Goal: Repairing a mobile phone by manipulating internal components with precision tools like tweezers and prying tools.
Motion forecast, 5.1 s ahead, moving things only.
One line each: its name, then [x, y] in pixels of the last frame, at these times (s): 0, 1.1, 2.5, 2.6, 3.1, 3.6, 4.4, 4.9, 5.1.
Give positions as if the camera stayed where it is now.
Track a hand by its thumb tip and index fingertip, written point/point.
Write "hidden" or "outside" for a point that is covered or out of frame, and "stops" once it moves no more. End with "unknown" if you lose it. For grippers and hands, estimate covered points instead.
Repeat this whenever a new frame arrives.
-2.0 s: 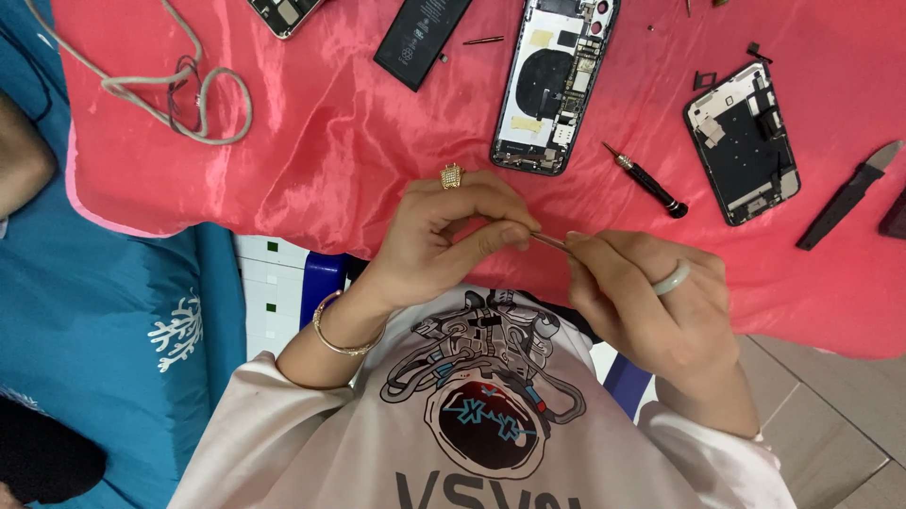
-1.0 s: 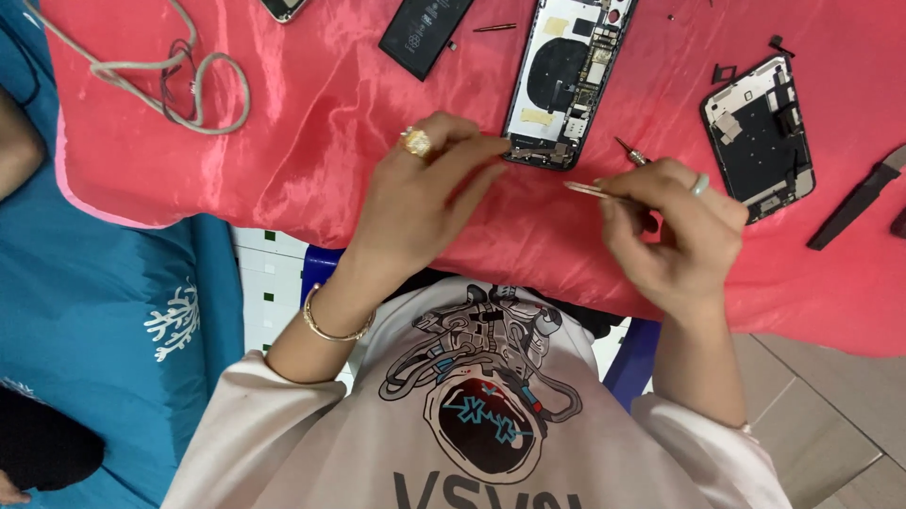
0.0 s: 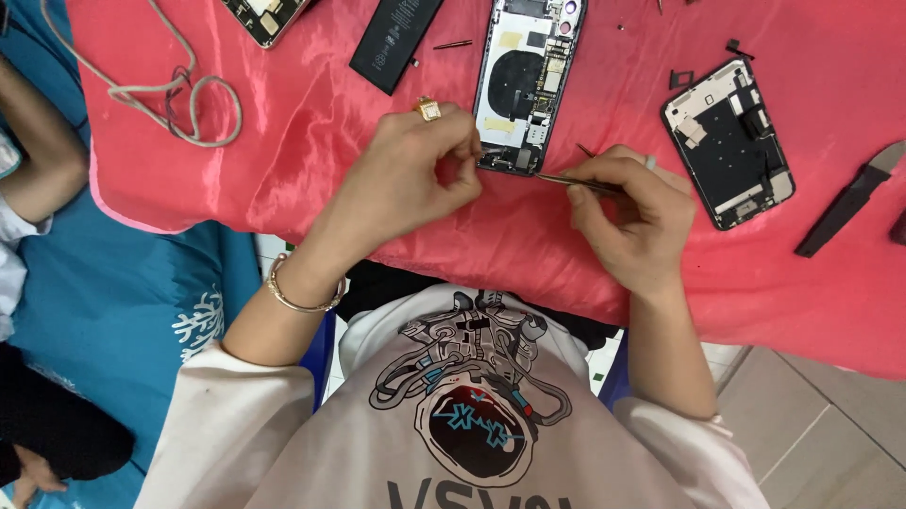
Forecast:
metal tweezers: [578, 182] [580, 185] [561, 197] [562, 198] [558, 206] [613, 113] stops
small silver metal bracket: [498, 161] [494, 198] hidden hidden hidden [445, 209] [468, 199] [486, 186] [493, 174]
left hand: [474, 166]/[462, 170] [484, 168]/[486, 145] [463, 180]/[466, 165] [463, 182]/[466, 167] [466, 183]/[465, 172] [437, 171]/[431, 166] [450, 166]/[453, 154] [439, 178]/[434, 165] [439, 179]/[437, 168]
right hand: [566, 182]/[567, 179] [549, 181]/[550, 173] [515, 187]/[515, 186] [514, 186]/[513, 188] [507, 193]/[508, 189] [579, 118]/[588, 90] [467, 217]/[463, 224] [501, 209]/[493, 213] [513, 194]/[501, 204]

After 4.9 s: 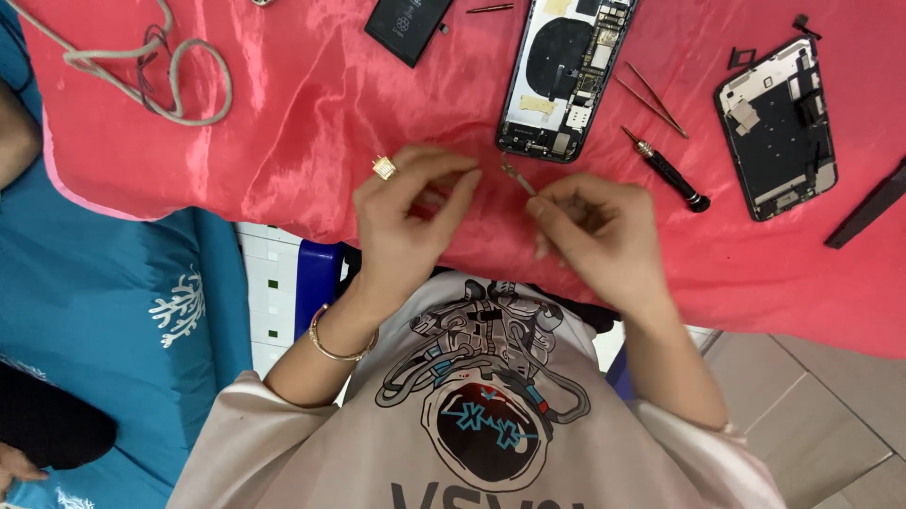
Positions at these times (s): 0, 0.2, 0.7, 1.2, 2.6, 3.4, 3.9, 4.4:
small silver metal bracket: [520, 180] [532, 167] [537, 167] [538, 163] stops
black precision screwdriver: [668, 171] [668, 171] hidden hidden hidden hidden [658, 177] [585, 164]
left hand: [476, 175]/[473, 161] [475, 176]/[475, 164] [491, 165]/[507, 164] [488, 153]/[497, 142] [494, 148]/[491, 144] [492, 145]/[493, 142] [490, 145]/[489, 141] [483, 140]/[488, 138]
right hand: [539, 207]/[531, 212] [554, 192]/[541, 203] [541, 181]/[554, 200] [542, 164]/[567, 188] [541, 163]/[574, 187] [571, 157]/[589, 172] [656, 174]/[664, 162] [565, 160]/[561, 147]

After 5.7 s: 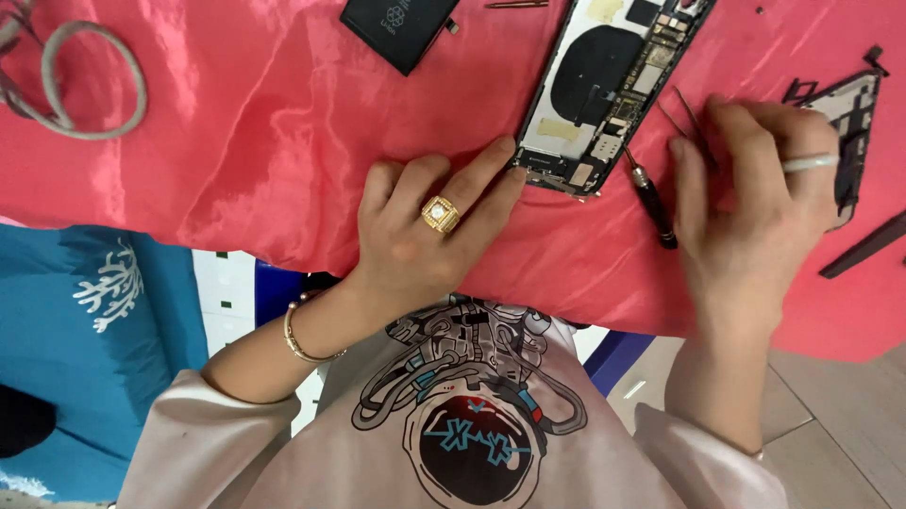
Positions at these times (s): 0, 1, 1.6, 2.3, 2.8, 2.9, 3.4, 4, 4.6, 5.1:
metal tweezers: [692, 130] [561, 191] [563, 196] [546, 196] [618, 192] [637, 201] [672, 239] [680, 271] [656, 386] [654, 382]
left hand: [480, 187]/[515, 173] [471, 193]/[497, 177] [477, 194]/[500, 175] [458, 212]/[489, 186] [468, 200]/[496, 181] [468, 199]/[501, 181] [528, 221]/[527, 222] [608, 315]/[610, 314] [607, 387]/[604, 371] [610, 388]/[607, 371]
right hand: [693, 126]/[718, 105] [533, 189]/[531, 170] [543, 185]/[548, 171] [523, 186]/[530, 179] [599, 183]/[604, 186] [618, 193]/[625, 198] [661, 248]/[665, 232] [682, 288]/[674, 266] [666, 398]/[689, 383] [657, 397]/[684, 383]

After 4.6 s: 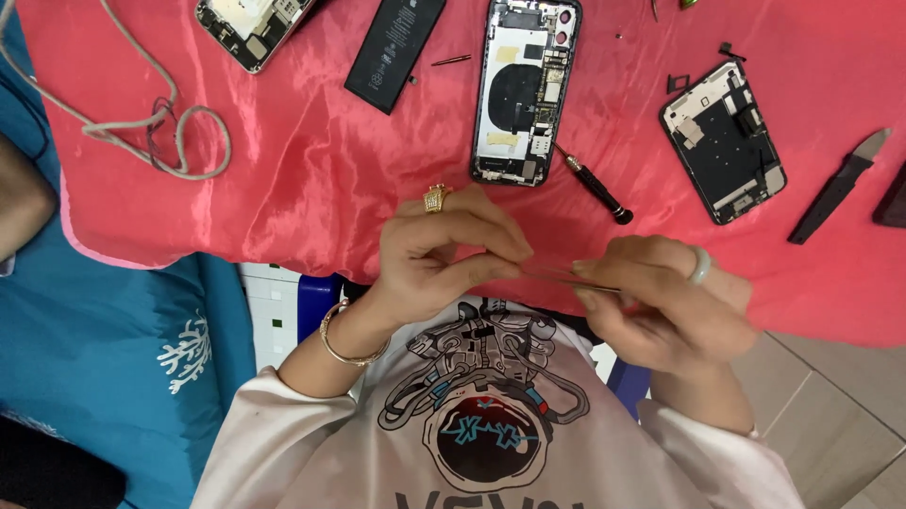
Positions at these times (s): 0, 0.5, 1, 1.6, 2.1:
metal tweezers: [578, 281] [574, 277] [585, 233] [575, 182] [549, 172]
left hand: [525, 269]/[519, 255] [526, 268]/[520, 254] [497, 229]/[493, 216] [458, 173]/[461, 174] [475, 194]/[473, 176]
right hand: [576, 278]/[586, 260] [568, 277]/[582, 260] [585, 221]/[587, 220] [571, 175]/[577, 176] [540, 167]/[541, 168]

